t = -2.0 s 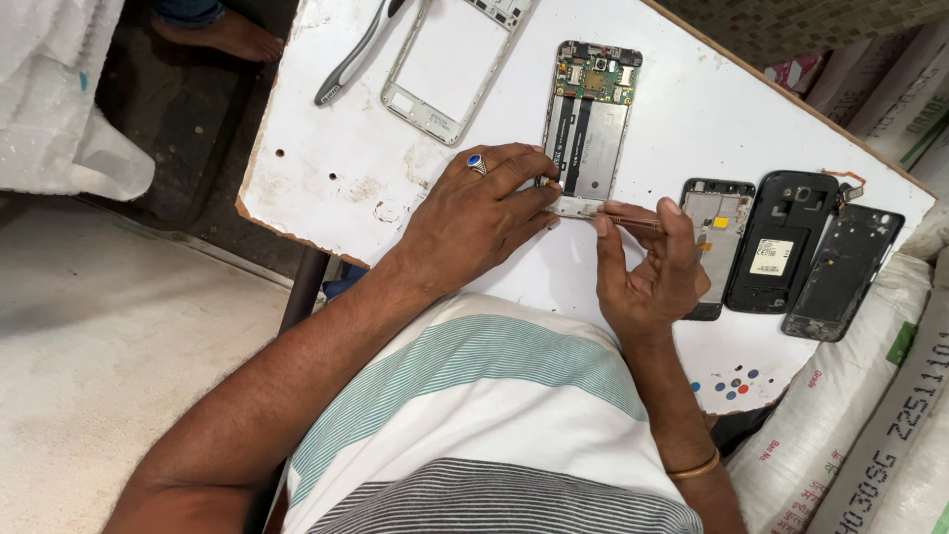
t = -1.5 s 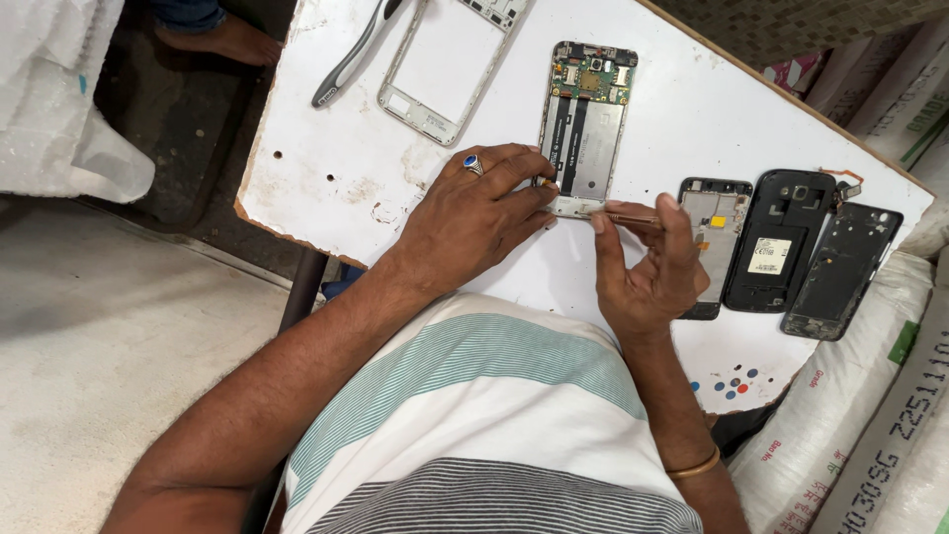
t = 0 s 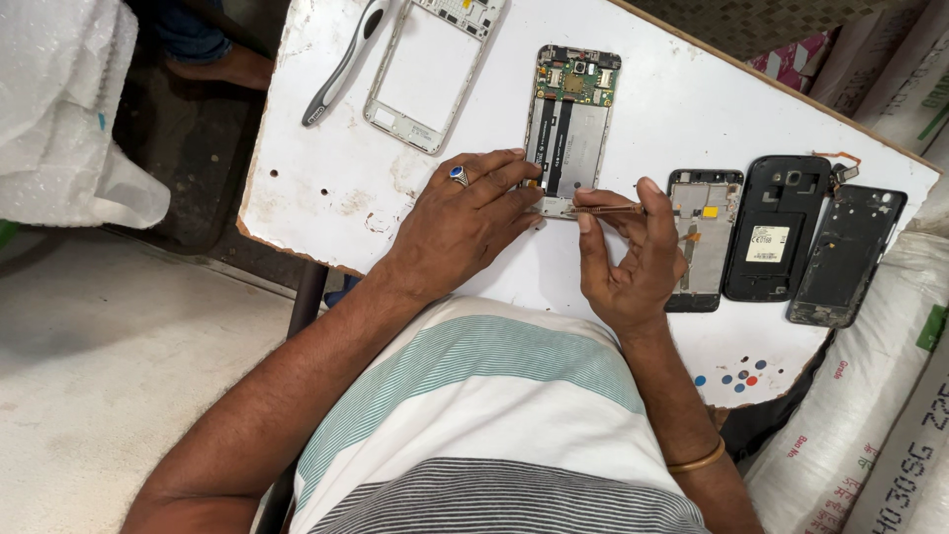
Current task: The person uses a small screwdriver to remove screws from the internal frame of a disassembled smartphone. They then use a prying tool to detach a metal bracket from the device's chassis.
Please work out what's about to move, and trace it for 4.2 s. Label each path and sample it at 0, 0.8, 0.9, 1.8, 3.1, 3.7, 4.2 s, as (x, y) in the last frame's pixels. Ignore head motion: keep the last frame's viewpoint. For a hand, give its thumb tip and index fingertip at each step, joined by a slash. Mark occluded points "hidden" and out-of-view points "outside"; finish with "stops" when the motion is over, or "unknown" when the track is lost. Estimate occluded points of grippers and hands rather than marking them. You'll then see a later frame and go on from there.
small copper-coloured screwdriver: (609, 209) (605, 214) (612, 213) (606, 210) (616, 271) (625, 282) (625, 282)
small silver metal bracket: (558, 208) (558, 208) (558, 208) (558, 208) (553, 187) (493, 203) (492, 202)
left hand: (531, 224)/(534, 198) (530, 224)/(534, 197) (531, 223)/(533, 198) (531, 226)/(535, 194) (511, 197)/(510, 196) (470, 225)/(458, 224) (470, 226)/(466, 205)
right hand: (587, 215)/(641, 179) (575, 217)/(632, 186) (582, 213)/(638, 183) (582, 213)/(638, 179) (587, 258)/(595, 237) (578, 248)/(601, 221) (569, 232)/(584, 209)

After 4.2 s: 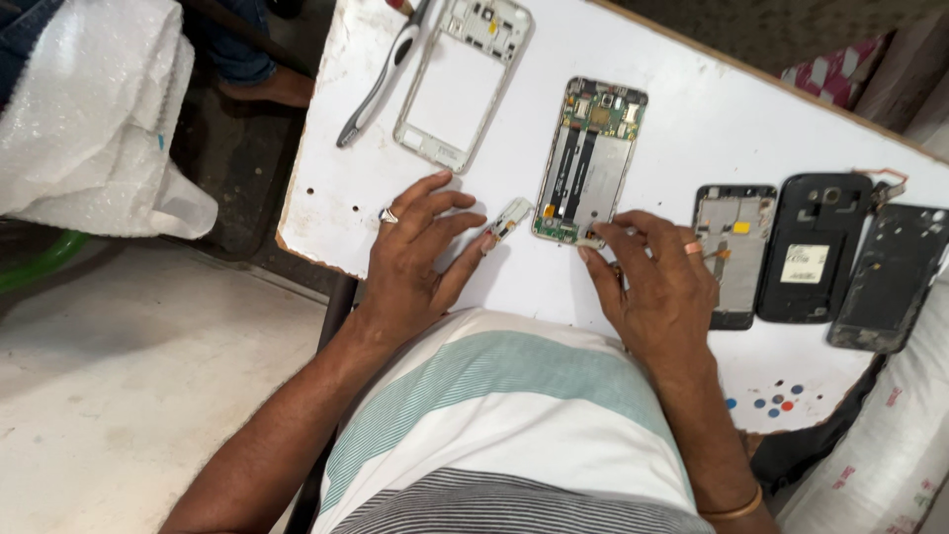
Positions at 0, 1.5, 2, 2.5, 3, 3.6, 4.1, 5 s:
opened smartphone chassis with green circuit board: (589, 162) (586, 184) (587, 193) (509, 173) (470, 174) (543, 255) (560, 266) (583, 242)
small silver metal bracket: (507, 223) (521, 243) stops
left hand: (486, 245)/(482, 225) (566, 108)/(568, 99) (565, 167)/(568, 107) (466, 143)/(464, 91) (425, 151)/(432, 112) (525, 220)/(539, 191) (556, 226)/(585, 212) (553, 200)/(610, 196)
right hand: (585, 251)/(600, 229) (584, 267)/(609, 231) (586, 283)/(612, 240) (591, 264)/(622, 219) (596, 242)/(623, 201) (613, 270)/(653, 216) (595, 248)/(633, 201) (618, 260)/(653, 216)

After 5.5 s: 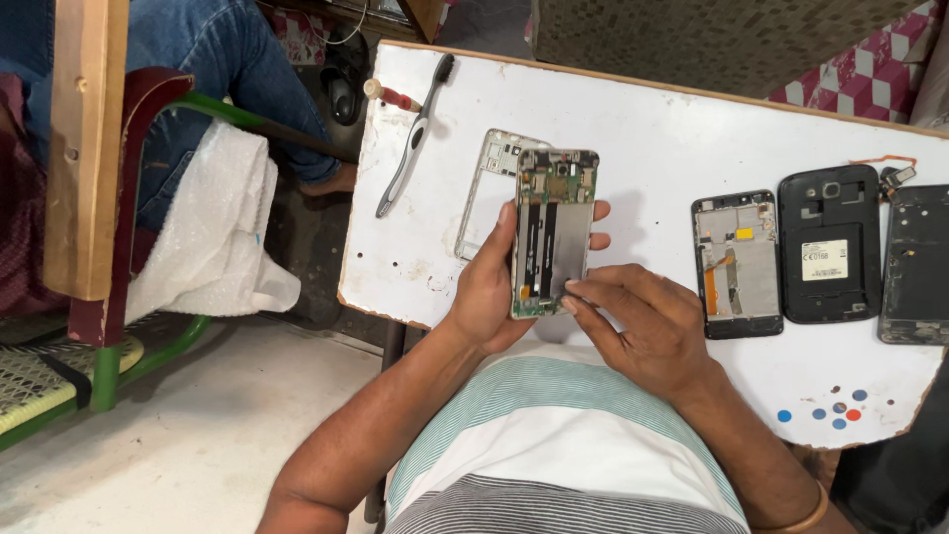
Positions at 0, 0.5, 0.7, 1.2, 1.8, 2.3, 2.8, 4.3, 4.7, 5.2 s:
opened smartphone chassis with green circuit board: (555, 233) (549, 229) (550, 233) (562, 243) (584, 266) (593, 293) (610, 289) (602, 290) (602, 285) (599, 282)
left hand: (504, 206)/(576, 188) (496, 196)/(577, 180) (498, 198)/(580, 183) (511, 204)/(585, 201) (559, 273)/(570, 279) (571, 316)/(589, 282) (595, 332)/(617, 268) (557, 260)/(607, 273) (557, 257)/(606, 266) (557, 250)/(606, 259)
right hand: (568, 303)/(574, 287) (559, 320)/(565, 304) (558, 327)/(569, 315) (562, 339)/(571, 329) (582, 320)/(585, 319) (585, 320)/(583, 314) (590, 317)/(595, 301) (690, 276)/(666, 253) (683, 274)/(662, 254) (669, 281)/(660, 252)

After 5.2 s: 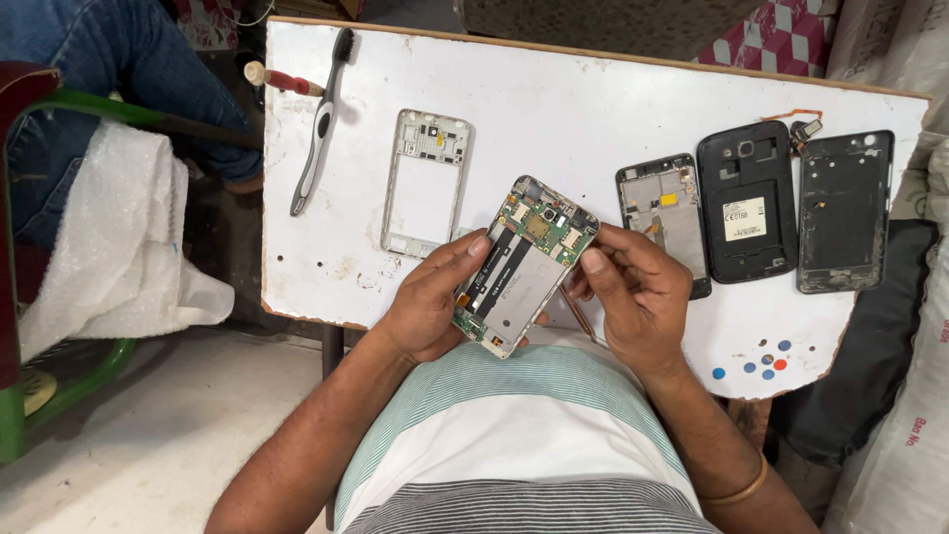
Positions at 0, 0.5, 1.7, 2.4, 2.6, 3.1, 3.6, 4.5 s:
opened smartphone chassis with green circuit board: (525, 267) (524, 265) (530, 268) (516, 284) (513, 284) (517, 294) (488, 278) (460, 280)
small copper-coloured screwdriver: (578, 314) (578, 314) (578, 314) (578, 314) (578, 314) (578, 314) (578, 314) (594, 279)
left hand: (478, 238)/(532, 242) (478, 240)/(530, 242) (495, 284)/(545, 249) (519, 326)/(536, 231) (513, 318)/(536, 235) (518, 354)/(532, 225) (482, 268)/(498, 235) (426, 220)/(466, 219)
right hand: (592, 259)/(582, 229) (581, 269)/(583, 224) (580, 254)/(602, 200) (538, 257)/(545, 202) (536, 263)/(542, 205) (544, 263)/(559, 201) (551, 315)/(575, 292) (595, 284)/(607, 251)

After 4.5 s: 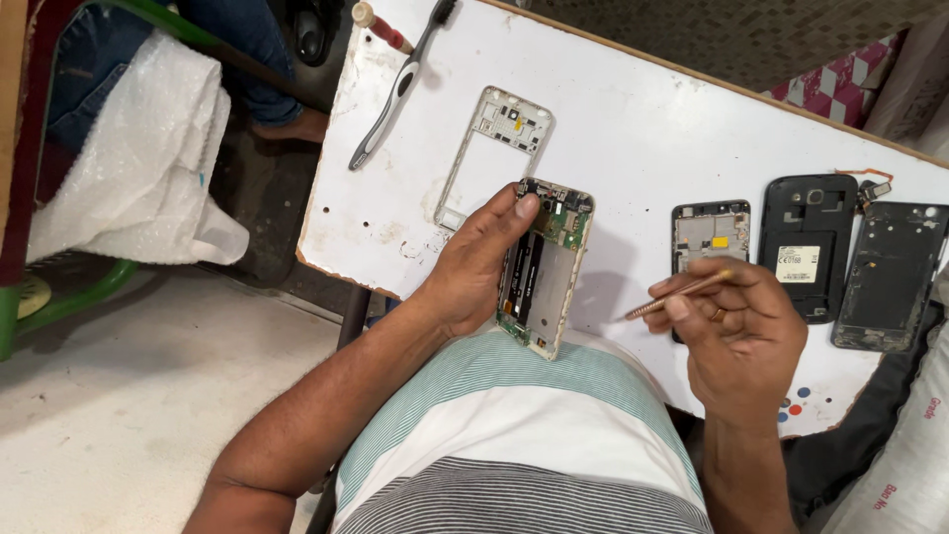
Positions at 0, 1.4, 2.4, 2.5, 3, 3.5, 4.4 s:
opened smartphone chassis with green circuit board: (544, 268) (562, 276) (567, 268) (574, 269) (578, 282) (584, 286) (579, 265)
small copper-coloured screwdriver: (678, 294) (701, 263) (692, 274) (686, 269) (703, 308) (702, 317) (714, 266)
left hand: (528, 201)/(560, 209) (581, 264)/(571, 226) (600, 294)/(568, 237) (601, 298)/(571, 237) (602, 329)/(575, 251) (604, 332)/(580, 252) (607, 300)/(579, 188)
right hand: (679, 299)/(697, 268) (705, 257)/(712, 255) (704, 276)/(703, 271) (701, 268)/(694, 265) (703, 311)/(718, 300) (700, 320)/(721, 303) (689, 264)/(683, 242)

